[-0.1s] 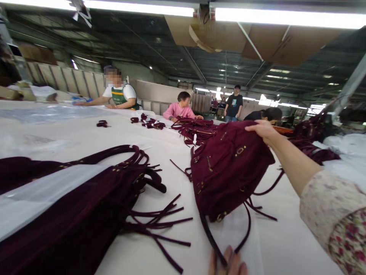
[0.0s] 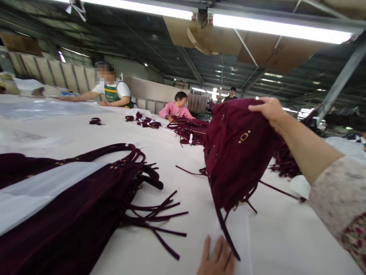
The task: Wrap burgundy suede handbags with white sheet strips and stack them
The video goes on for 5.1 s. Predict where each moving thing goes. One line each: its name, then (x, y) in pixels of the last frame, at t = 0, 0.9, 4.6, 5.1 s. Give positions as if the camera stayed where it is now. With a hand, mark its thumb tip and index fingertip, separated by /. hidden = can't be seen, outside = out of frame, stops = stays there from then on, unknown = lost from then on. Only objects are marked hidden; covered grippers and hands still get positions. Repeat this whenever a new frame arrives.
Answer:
burgundy suede handbag: (231, 169) outside (248, 228) (248, 228)
left hand: (233, 274)/(238, 255) outside/(244, 253) outside outside

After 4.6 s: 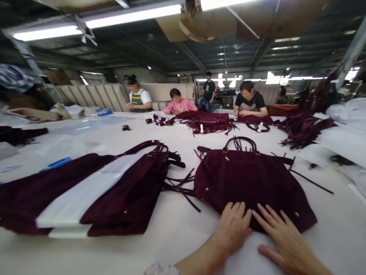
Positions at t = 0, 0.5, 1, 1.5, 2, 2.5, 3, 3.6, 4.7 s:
burgundy suede handbag: (252, 187) (252, 187) (252, 187) (252, 187) (249, 187) (253, 188) (251, 186) (252, 184) (243, 183)
left hand: (257, 232)/(255, 213) (260, 244)/(256, 222) (256, 233)/(260, 215) (249, 142)/(244, 142) (248, 147)/(244, 145) (254, 149)/(250, 146) (255, 148)/(250, 146) unknown
right hand: (264, 248)/(256, 216) (265, 244)/(256, 223) (272, 254)/(257, 212) (264, 141)/(263, 145) (257, 147)/(258, 146) (258, 145)/(259, 143) (258, 145)/(259, 143) (259, 144)/(260, 142) (251, 148)/(255, 145)

